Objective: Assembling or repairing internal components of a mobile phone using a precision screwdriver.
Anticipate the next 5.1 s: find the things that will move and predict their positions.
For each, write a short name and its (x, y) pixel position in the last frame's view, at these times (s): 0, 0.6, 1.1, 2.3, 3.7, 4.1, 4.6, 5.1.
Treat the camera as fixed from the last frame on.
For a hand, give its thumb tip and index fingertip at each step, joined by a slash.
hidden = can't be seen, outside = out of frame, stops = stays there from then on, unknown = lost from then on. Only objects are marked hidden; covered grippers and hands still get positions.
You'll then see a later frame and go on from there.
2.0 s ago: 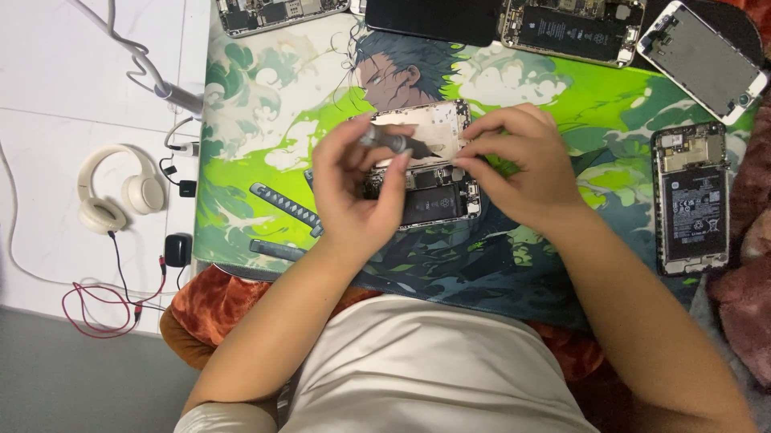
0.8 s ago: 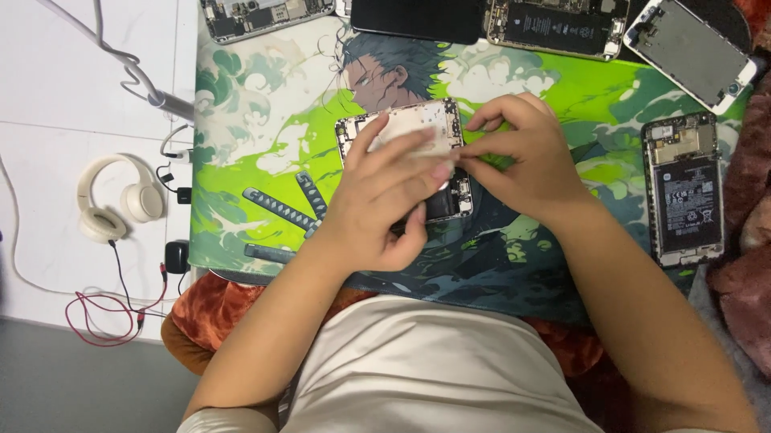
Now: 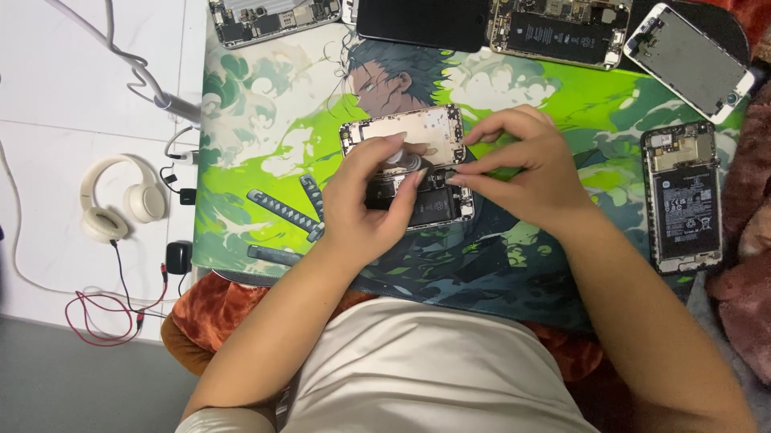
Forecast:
grey precision screwdriver: (413, 164) (416, 171) (419, 170) (385, 164) (449, 187) (451, 187) (467, 191) (482, 209)
left hand: (415, 174)/(400, 140) (420, 184)/(408, 153) (415, 181)/(415, 152) (403, 178)/(360, 137) (459, 197)/(462, 171) (457, 198)/(463, 174) (443, 220)/(484, 212) (475, 219)/(485, 207)
right hand: (451, 173)/(458, 170) (446, 175)/(451, 172) (448, 173)/(453, 170) (462, 157)/(469, 153) (463, 153)/(471, 159) (463, 154)/(470, 161) (459, 165)/(467, 162) (459, 163)/(468, 164)

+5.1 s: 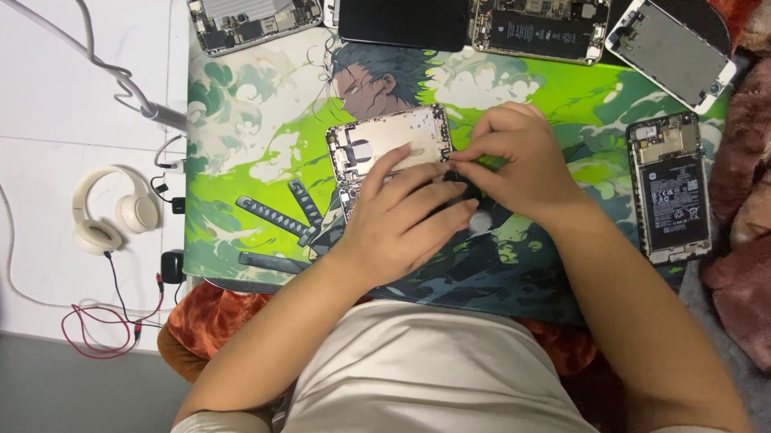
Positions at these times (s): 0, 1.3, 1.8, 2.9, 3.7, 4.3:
grey precision screwdriver: (470, 207) (445, 188) (391, 157) (400, 161) (393, 158) (398, 167)
left hand: (463, 217)/(472, 205) (449, 201)/(457, 171) (402, 177)/(366, 133) (412, 180)/(388, 140) (408, 178)/(380, 138) (410, 182)/(390, 150)
right hand: (448, 162)/(456, 162) (450, 155)/(458, 159) (458, 141)/(468, 164) (437, 173)/(442, 164) (446, 164)/(442, 162) (440, 171)/(439, 170)

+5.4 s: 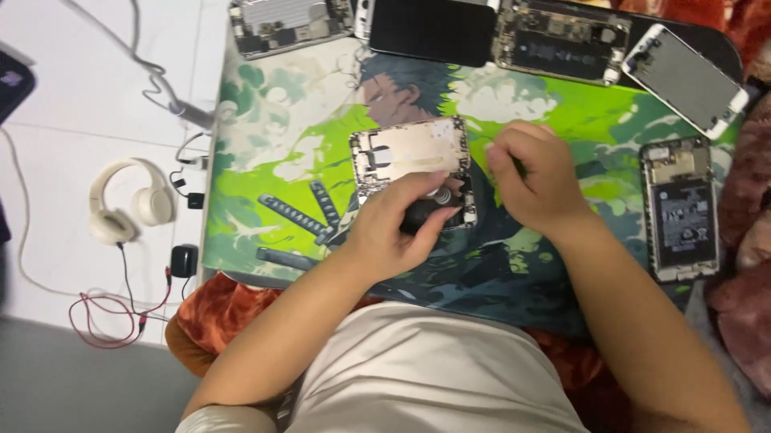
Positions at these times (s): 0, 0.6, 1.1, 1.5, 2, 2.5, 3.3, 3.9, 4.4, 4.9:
grey precision screwdriver: (443, 195) (464, 212) hidden hidden hidden hidden (475, 226) (434, 186) (459, 209) (466, 214)
left hand: (457, 210)/(446, 171) (469, 226)/(477, 199) (469, 230)/(491, 213) (467, 228)/(485, 208) (467, 228)/(489, 211) (466, 229)/(488, 211) (452, 254)/(501, 246) (439, 203)/(416, 161) (466, 222)/(472, 193) (463, 227)/(480, 208)
right hand: (489, 141)/(493, 172) (466, 160)/(480, 165) (463, 169)/(473, 174) (464, 169)/(473, 175) (465, 170)/(472, 174) (464, 171)/(472, 175) (459, 177)/(471, 176) (468, 167)/(472, 169) stops

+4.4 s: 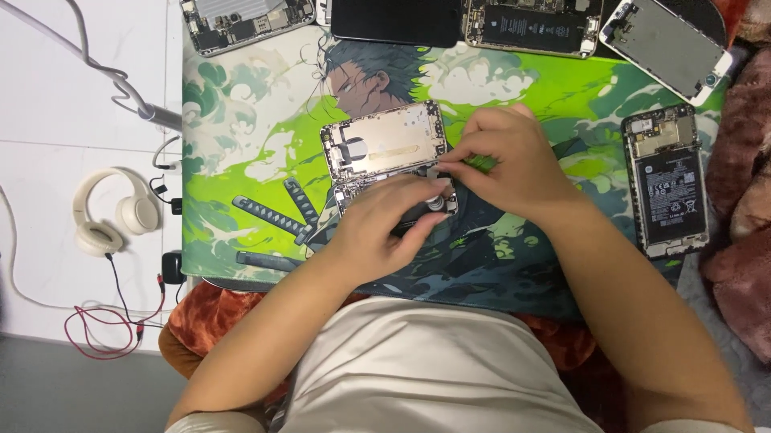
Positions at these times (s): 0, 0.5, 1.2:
left hand: (444, 213)/(446, 183) (440, 219)/(454, 198) (423, 235)/(471, 225)

